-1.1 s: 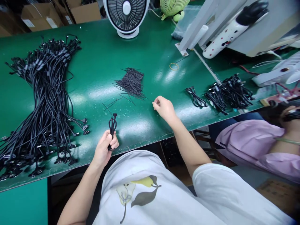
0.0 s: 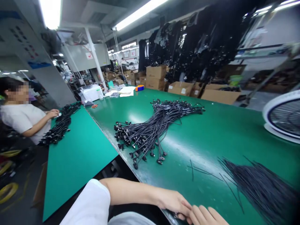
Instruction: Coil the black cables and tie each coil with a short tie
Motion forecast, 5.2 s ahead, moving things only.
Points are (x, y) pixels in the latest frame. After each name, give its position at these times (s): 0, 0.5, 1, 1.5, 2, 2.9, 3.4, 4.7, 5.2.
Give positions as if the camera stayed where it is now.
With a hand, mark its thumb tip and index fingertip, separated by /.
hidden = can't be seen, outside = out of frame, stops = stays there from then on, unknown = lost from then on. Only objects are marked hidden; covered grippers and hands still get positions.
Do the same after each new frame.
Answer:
black cable: (182, 217) (190, 191) (203, 192) (219, 208) (226, 204) outside hidden hidden hidden
black cable: hidden hidden hidden hidden hidden hidden hidden (151, 122) (171, 119)
left hand: (190, 217)/(190, 219) (192, 193)/(198, 194) (201, 203)/(202, 218) (196, 196)/(207, 204) (212, 209)/(214, 209) (172, 167)/(174, 165) (149, 141)/(148, 138) (120, 137)/(119, 145) (118, 128)/(118, 131)

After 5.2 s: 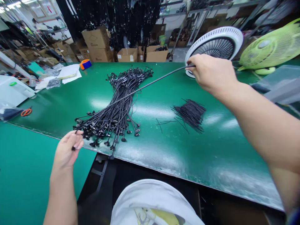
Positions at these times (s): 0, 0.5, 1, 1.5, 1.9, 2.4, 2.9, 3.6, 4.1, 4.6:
black cable: (134, 92) (168, 130) (171, 138) (157, 122) (161, 126) (158, 129) (174, 143) (186, 167) stops
left hand: (77, 133)/(80, 135) (153, 139)/(155, 142) (154, 135)/(158, 141) (139, 125)/(145, 124) (139, 127)/(145, 126) (140, 126)/(145, 126) (170, 144)/(169, 151) (184, 163)/(177, 173) (186, 162)/(186, 175) (189, 168)/(183, 177)
right hand: (187, 68)/(187, 66) (184, 160)/(178, 159) (198, 133)/(193, 132) (205, 159)/(199, 159) (202, 162)/(202, 165) (195, 177)/(198, 180) (182, 139)/(176, 142) (188, 138)/(180, 141) (192, 137)/(183, 146) (189, 143)/(183, 148)

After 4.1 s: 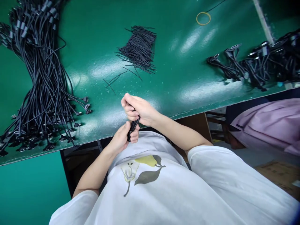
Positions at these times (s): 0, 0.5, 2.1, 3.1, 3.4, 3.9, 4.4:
black cable: (133, 126) (135, 124) hidden (114, 103) (117, 104) (118, 109) (125, 105)
left hand: (132, 120)/(138, 128) (137, 123)/(136, 131) (128, 120)/(128, 124) (116, 104)/(115, 103) (125, 107)/(124, 111) (108, 106)/(123, 116) (127, 110)/(128, 116)
right hand: (123, 93)/(124, 106) (128, 100)/(128, 106) (123, 126)/(126, 124) (119, 100)/(119, 106) (124, 102)/(125, 106) (126, 111)/(127, 111) (124, 100)/(126, 102)

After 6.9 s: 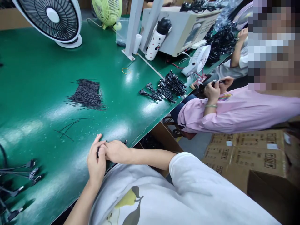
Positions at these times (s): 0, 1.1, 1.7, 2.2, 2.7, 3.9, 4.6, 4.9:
black cable: hidden hidden outside hidden (55, 174) (68, 164) (87, 168) (87, 172)
left hand: (102, 146)/(106, 141) outside outside unknown
right hand: (99, 155)/(101, 149) (82, 132)/(77, 128) outside outside (56, 171)/(69, 157) (68, 151)/(79, 156) (70, 150)/(70, 154) (69, 146)/(74, 154)

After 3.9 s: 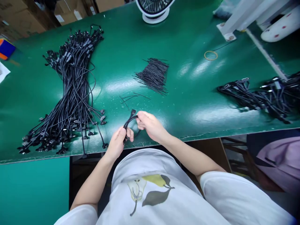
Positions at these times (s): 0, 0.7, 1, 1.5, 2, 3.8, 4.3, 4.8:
black cable: (130, 122) (139, 133) (140, 136) (143, 132) (142, 132) (137, 126) (135, 123) (138, 129)
left hand: (125, 126)/(129, 135) (146, 139)/(145, 141) (142, 134)/(146, 141) (144, 132)/(148, 137) (142, 132)/(144, 139) (136, 125)/(137, 130) (133, 127)/(140, 126) (133, 134)/(140, 130)
right hand: (135, 112)/(136, 121) (138, 112)/(133, 115) (140, 108)/(135, 117) (141, 100)/(141, 112) (142, 104)/(140, 114) (137, 131)/(142, 132) (135, 122)/(138, 127) (138, 123)/(141, 127)

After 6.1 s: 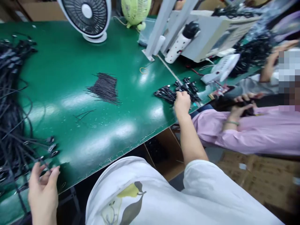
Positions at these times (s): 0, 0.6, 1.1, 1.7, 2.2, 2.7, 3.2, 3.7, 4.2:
black cable: hidden outside outside (43, 148) (33, 149) (39, 149) (68, 157) (91, 159) (97, 161)
right hand: (179, 96)/(177, 94) (7, 146)/outside unknown

